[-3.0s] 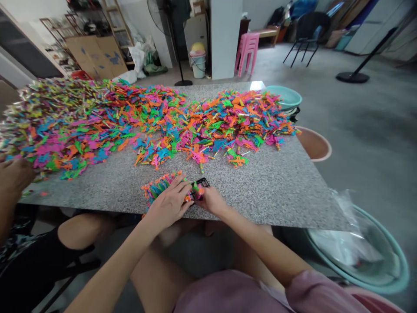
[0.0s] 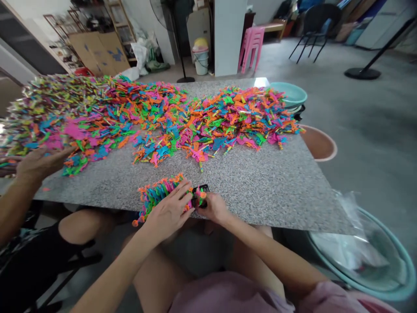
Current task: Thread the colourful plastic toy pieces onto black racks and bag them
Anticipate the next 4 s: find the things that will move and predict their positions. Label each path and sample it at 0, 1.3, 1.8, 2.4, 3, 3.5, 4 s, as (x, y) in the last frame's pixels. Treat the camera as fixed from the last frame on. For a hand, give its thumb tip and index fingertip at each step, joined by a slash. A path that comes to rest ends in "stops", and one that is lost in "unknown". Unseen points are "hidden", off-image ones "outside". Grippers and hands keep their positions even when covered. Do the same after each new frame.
pink toy piece: hidden (207, 167) (197, 171) (186, 177) (187, 175) hidden hidden
pink and orange toy piece: hidden hidden hidden (215, 169) (219, 173) (199, 194) hidden
left hand: (190, 206)/(194, 200) (192, 202)/(197, 200) (191, 203)/(195, 197) (190, 202)/(194, 196) (191, 202)/(194, 197) (191, 201)/(198, 188) (193, 200)/(196, 190)
right hand: (196, 208)/(197, 207) (209, 185)/(214, 183) unknown

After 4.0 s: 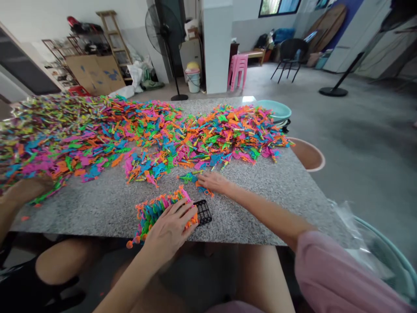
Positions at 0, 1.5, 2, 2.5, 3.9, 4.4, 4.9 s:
black rack filled with colourful toys: (171, 217) (173, 213) (172, 216) (168, 215) (162, 216) stops
orange and blue toy pieces: (205, 187) (197, 197) hidden hidden hidden hidden hidden
green and blue toy pieces: (188, 177) (188, 177) (188, 177) (209, 205) (195, 213) hidden hidden
blue toy piece: hidden hidden hidden (217, 170) (217, 170) (217, 170) (215, 180)
right hand: (205, 182)/(202, 183) (192, 204)/(189, 202) unknown

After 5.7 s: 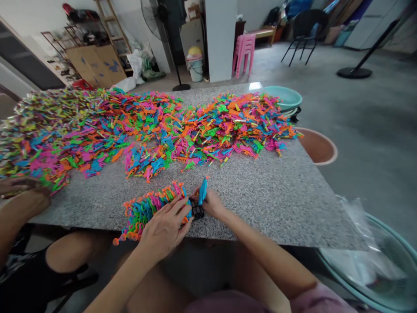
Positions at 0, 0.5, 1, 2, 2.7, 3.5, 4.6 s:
blue toy piece: (203, 191) (191, 194) (184, 195) (186, 197) (180, 197) hidden hidden
green and pink toy pieces: hidden hidden hidden (226, 183) (203, 202) hidden hidden
blue and pink toy pieces: hidden hidden hidden hidden hidden (217, 160) (189, 197)
right hand: (196, 199)/(194, 197) (193, 198)/(187, 197) (201, 179)/(198, 172) (232, 194)/(234, 191) (199, 214)/(200, 213) (216, 173)/(224, 164) (193, 196)/(185, 191)

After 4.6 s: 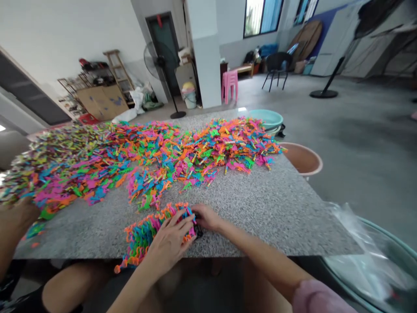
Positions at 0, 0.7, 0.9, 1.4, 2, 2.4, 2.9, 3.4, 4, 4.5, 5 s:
black rack filled with colourful toys: (160, 233) (162, 234) (159, 234) (160, 234) (156, 235) (158, 235) (167, 236) (170, 238) (200, 239) (214, 219) (214, 219)
clear plastic bag: hidden hidden hidden hidden hidden hidden hidden hidden hidden (363, 243) (382, 263)
pink and blue toy pieces: hidden hidden (233, 173) (213, 210) hidden hidden hidden hidden hidden hidden hidden
green toy piece: hidden hidden hidden hidden hidden (205, 186) (202, 217) (206, 223) hidden hidden hidden
left hand: (192, 232)/(194, 224) (194, 234)/(197, 224) (194, 234)/(197, 223) (194, 233)/(197, 221) (195, 232)/(197, 220) (193, 234)/(197, 221) (190, 246)/(199, 230) (202, 249)/(213, 239) (191, 264)/(178, 236) unknown

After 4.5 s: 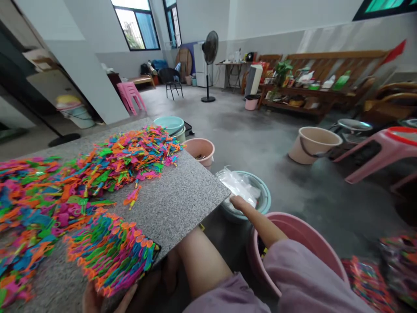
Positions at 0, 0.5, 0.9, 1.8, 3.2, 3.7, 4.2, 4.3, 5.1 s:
black rack filled with colourful toys: (112, 252) (112, 252) (112, 252) (112, 252) (135, 306) outside outside (155, 309) (154, 304)
clear plastic bag: (236, 190) (236, 197) (228, 225) (90, 180) (112, 244) (124, 237) (147, 250) (143, 243) (149, 264)
right hand: (231, 205)/(230, 205) (234, 205)/(246, 216) (227, 225)/(239, 226) (99, 203)/(105, 205) (137, 244)/(134, 244) (137, 244)/(133, 238) (165, 266)/(169, 266) (170, 265)/(171, 261) (201, 291)/(195, 292)

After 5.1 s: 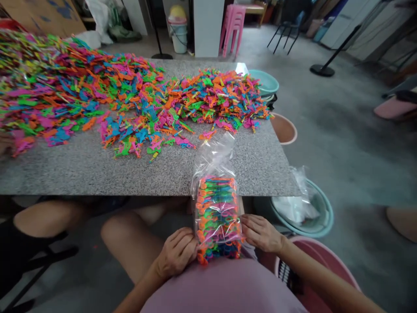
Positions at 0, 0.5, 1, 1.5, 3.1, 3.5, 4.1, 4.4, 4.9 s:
black rack filled with colourful toys: (218, 219) (193, 214) outside outside hidden hidden hidden hidden hidden
clear plastic bag: (216, 191) (194, 194) (0, 293) outside hidden hidden hidden hidden hidden
black rack with yellow label: hidden hidden hidden hidden (287, 260) (264, 240) (196, 184) (214, 179) (201, 171)
magenta and blue toy pieces: (183, 142) (183, 142) (183, 142) (183, 142) (183, 142) (183, 142) (183, 142) (183, 142) (183, 152)
left hand: (195, 246)/(201, 244) (162, 204)/(158, 223) outside outside unknown
right hand: (245, 239)/(236, 234) (221, 200)/(231, 213) outside/(65, 218) outside (276, 269)/(295, 271) unknown

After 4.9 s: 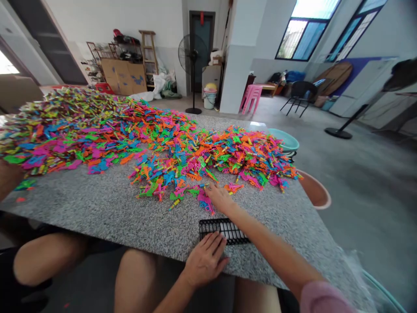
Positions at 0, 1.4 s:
magenta and blue toy pieces: (206, 202) (209, 235)
left hand: (225, 258)/(228, 240) (237, 260)/(230, 236)

